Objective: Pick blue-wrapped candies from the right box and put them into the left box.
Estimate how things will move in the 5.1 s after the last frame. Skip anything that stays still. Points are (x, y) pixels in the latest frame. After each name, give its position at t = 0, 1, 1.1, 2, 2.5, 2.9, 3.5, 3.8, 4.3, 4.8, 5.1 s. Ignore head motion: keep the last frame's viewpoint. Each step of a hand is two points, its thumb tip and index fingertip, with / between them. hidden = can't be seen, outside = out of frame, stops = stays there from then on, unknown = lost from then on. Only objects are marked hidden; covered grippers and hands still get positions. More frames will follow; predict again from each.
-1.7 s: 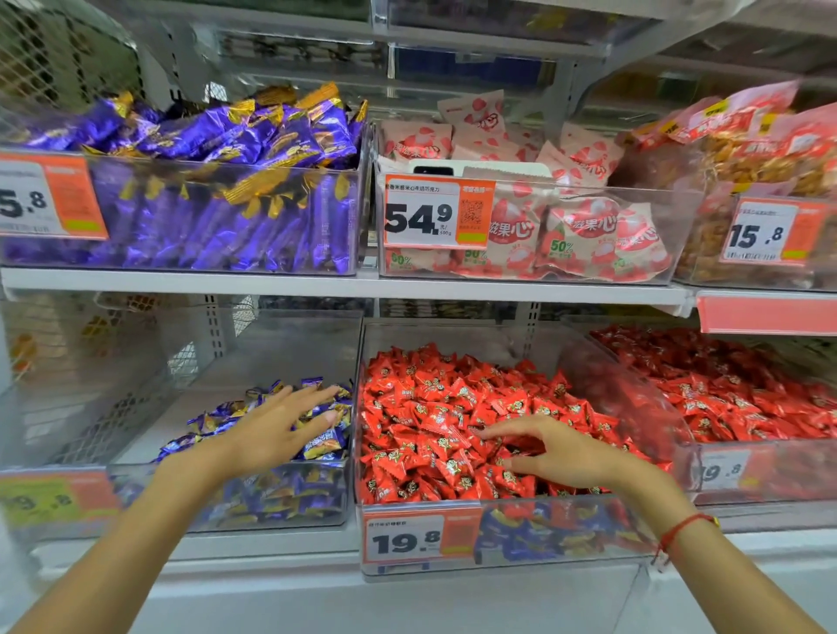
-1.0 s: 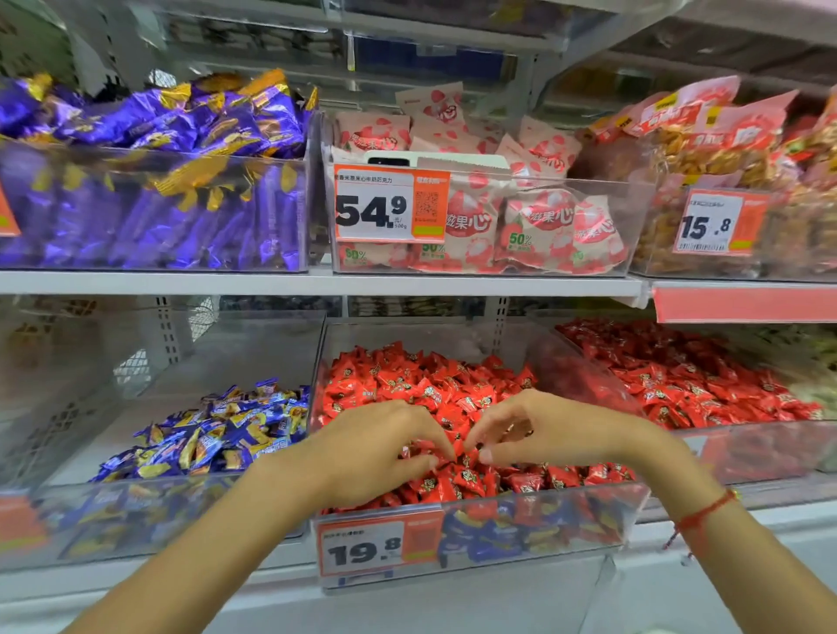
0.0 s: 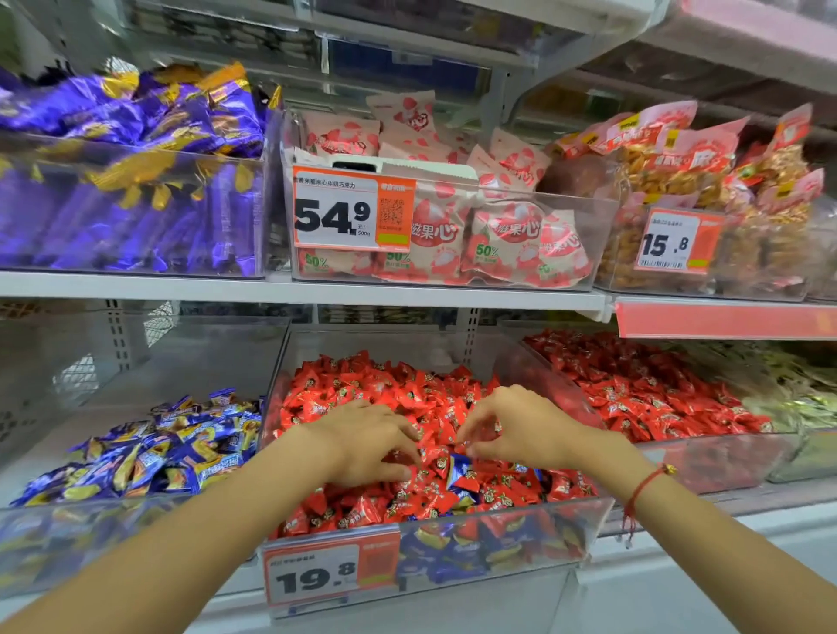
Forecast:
blue-wrapped candy: (459, 472) (454, 412) (439, 404) (386, 431) (306, 358) (213, 405) hidden hidden hidden hidden hidden
blue-wrapped candy: hidden (533, 470) (530, 467) (508, 438) (338, 375) hidden hidden hidden hidden hidden hidden
blue-wrapped candy: hidden hidden hidden hidden hidden hidden hidden hidden (545, 487) (545, 487) (515, 471)
left hand: (416, 469)/(426, 458) (418, 424)/(421, 409) (433, 409)/(428, 389) (398, 384)/(416, 413) (340, 334)/(341, 365) (260, 404)/(247, 390) (512, 505)/(534, 477) (447, 478)/(461, 462) (431, 461)/(432, 433) (553, 502)/(565, 484) (525, 481)/(530, 465)
right hand: (466, 453)/(453, 444) (455, 405)/(457, 393) (441, 398)/(439, 388) (512, 448)/(507, 432) (384, 411)/(371, 391) (427, 458)/(403, 439) (552, 405)/(530, 402) (571, 455)/(565, 451) (439, 418)/(437, 417) (590, 460)/(559, 410) (599, 461)/(560, 417)

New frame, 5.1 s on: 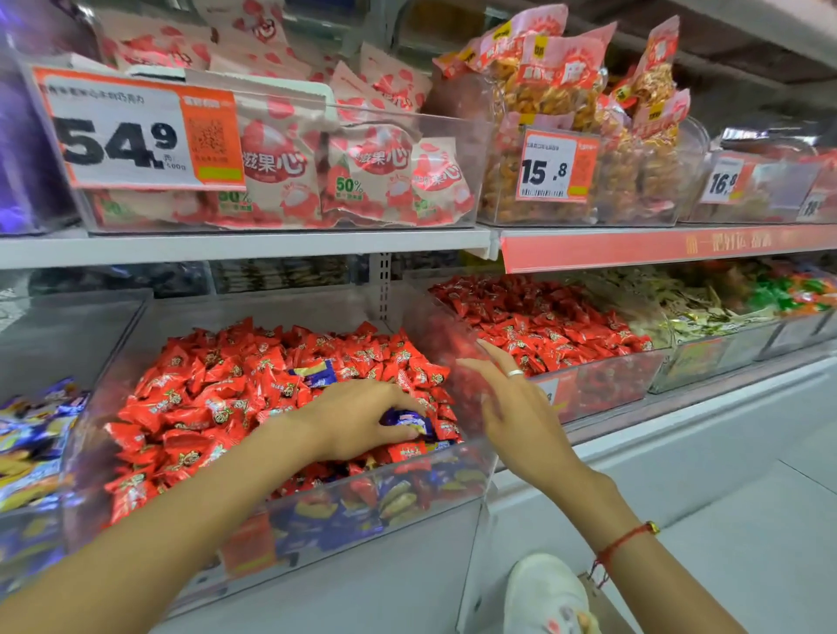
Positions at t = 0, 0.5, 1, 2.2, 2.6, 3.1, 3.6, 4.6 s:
blue-wrapped candy: (411, 422) (309, 368) (256, 356) (13, 390) hidden hidden hidden hidden
blue-wrapped candy: (315, 374) (323, 372) (273, 374) (8, 405) hidden hidden hidden hidden
blue-wrapped candy: hidden (355, 428) (351, 423) (26, 381) hidden hidden hidden hidden
left hand: (422, 430)/(429, 414) (329, 372)/(319, 352) (269, 345)/(260, 354) (45, 384)/(30, 357) (201, 365)/(233, 341) (283, 429)/(305, 383) (294, 386)/(307, 365) (289, 359)/(297, 337)
right hand: (493, 399)/(455, 361) (489, 401)/(461, 360) (347, 427)/(351, 413) (255, 449)/(253, 387) (359, 392)/(328, 377) (368, 431)/(356, 412) (338, 388)/(353, 379) (286, 372)/(292, 358)

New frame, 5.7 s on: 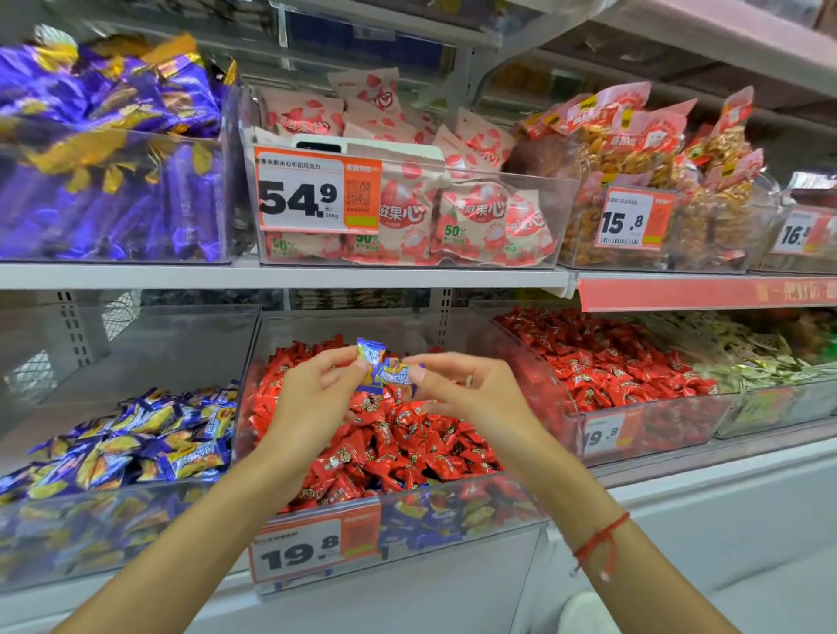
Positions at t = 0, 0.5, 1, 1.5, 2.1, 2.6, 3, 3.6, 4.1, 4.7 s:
blue-wrapped candy: (370, 359) (310, 351) hidden hidden hidden hidden hidden hidden hidden hidden
blue-wrapped candy: (395, 374) (336, 376) hidden hidden hidden hidden hidden hidden hidden hidden
bunch of blue-wrapped candies: hidden hidden hidden hidden hidden hidden hidden (530, 385) (586, 392) (555, 410)
left hand: (364, 355)/(367, 342) (336, 352)/(325, 322) (240, 441)/(246, 399) (171, 398)/(157, 381) (485, 445)/(502, 420) (446, 421)/(444, 396) (524, 466)/(516, 457) (535, 399)/(524, 384) (537, 491)/(543, 477) (543, 404)/(540, 396)
right hand: (411, 370)/(399, 363) (359, 383)/(345, 355) (381, 442)/(368, 414) (383, 449)/(365, 421) (555, 431)/(526, 397) (559, 419)/(523, 401) (562, 428)/(524, 406) (527, 381)/(522, 389) (599, 372)/(590, 379) (532, 366)/(522, 396)

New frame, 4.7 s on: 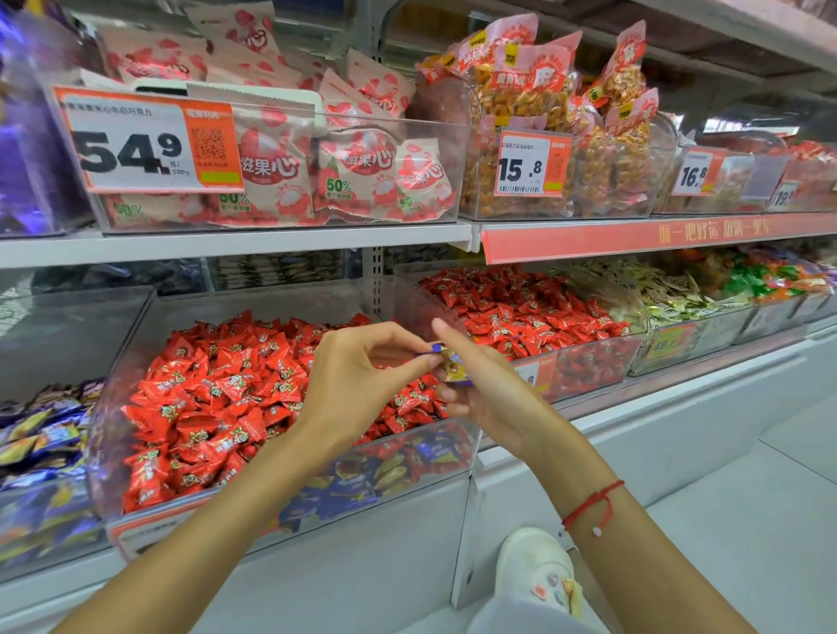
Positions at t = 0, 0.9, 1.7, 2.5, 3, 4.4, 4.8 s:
bunch of blue-wrapped candies: (452, 365) (481, 363) (435, 352) (506, 358) (495, 358) (492, 350) (489, 348)
left hand: (437, 359)/(433, 352) (438, 446)/(431, 440) (428, 335)/(421, 342) (384, 378)/(391, 365) (424, 433)/(421, 425) (434, 389)/(431, 381) (360, 353)/(373, 328)
right hand: (431, 323)/(423, 354) (467, 348)/(463, 344) (425, 309)/(399, 332) (502, 323)/(489, 347) (483, 326)/(503, 361) (471, 327)/(466, 341) (469, 324)/(463, 344)

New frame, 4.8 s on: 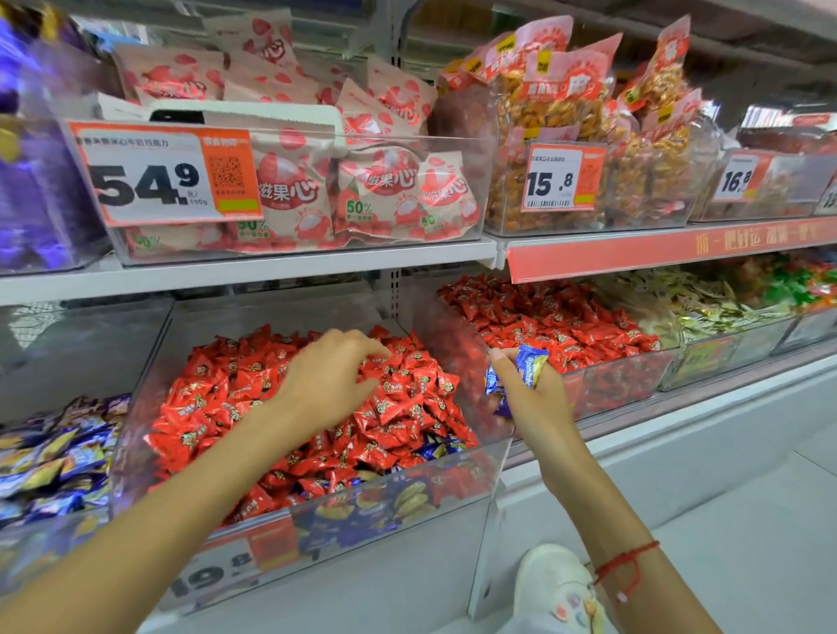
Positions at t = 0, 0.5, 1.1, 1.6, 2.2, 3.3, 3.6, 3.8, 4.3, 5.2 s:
bunch of blue-wrapped candies: (515, 375) (524, 382) (517, 386) (451, 397) (125, 360) hidden hidden hidden hidden hidden
blue-wrapped candy: (437, 448) (437, 448) (447, 443) (396, 376) (22, 376) hidden hidden hidden hidden hidden
left hand: (380, 374)/(393, 347) (454, 427)/(456, 422) (452, 432)/(450, 422) (389, 377)/(396, 387) (140, 509)/(127, 420) (327, 395)/(342, 378) (400, 448)/(417, 434) (360, 403)/(370, 396) (347, 471)/(367, 431) (370, 389)/(366, 359)
right hand: (494, 349)/(487, 371) (500, 357)/(496, 378) (493, 357)/(492, 384) (420, 366)/(398, 361) (74, 360)/(63, 364) (482, 401)/(450, 383) (492, 408)/(455, 408) (482, 414)/(450, 412) (402, 466)/(393, 459) (384, 385)/(382, 383)

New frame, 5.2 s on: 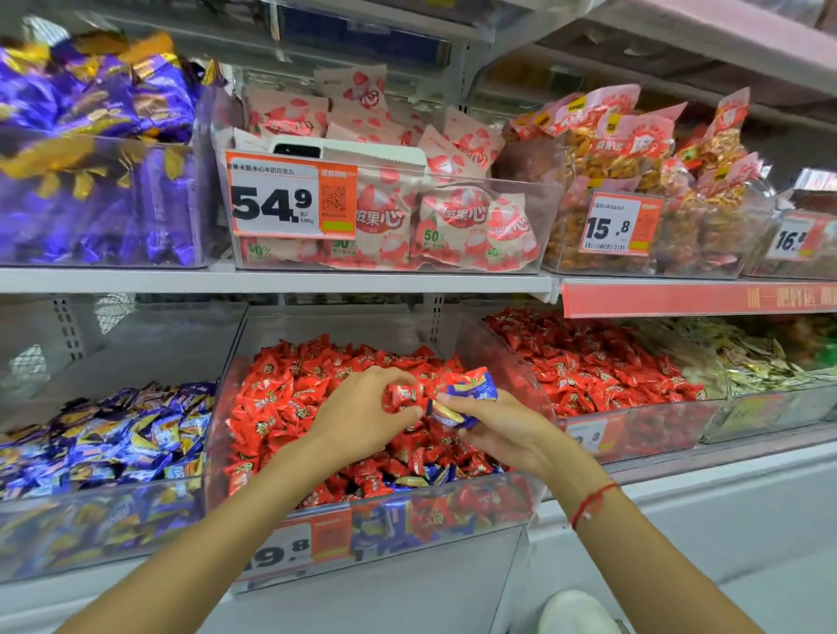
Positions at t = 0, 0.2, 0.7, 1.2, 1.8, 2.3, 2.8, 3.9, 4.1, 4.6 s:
small bunch of blue-wrapped candies: (464, 399) (456, 403) (466, 412) (479, 393) (186, 368) hidden hidden hidden hidden hidden
blue-wrapped candy: hidden hidden (422, 393) (408, 408) (42, 414) hidden hidden hidden hidden hidden
left hand: (423, 403)/(420, 375) (435, 408)/(425, 383) (442, 404)/(430, 369) (437, 411)/(431, 393) (77, 415)/(76, 383) (172, 418)/(185, 395) (252, 462)/(263, 442) (339, 414)/(362, 390) (352, 429)/(367, 401) (384, 474)/(388, 456)
right hand: (436, 400)/(433, 399) (428, 409)/(426, 406) (452, 388)/(443, 399) (465, 360)/(458, 367) (126, 336)/(139, 380) (282, 391)/(267, 383) (367, 496)/(334, 435) (386, 477)/(379, 443) (430, 448)/(404, 442) (421, 476)/(413, 456)

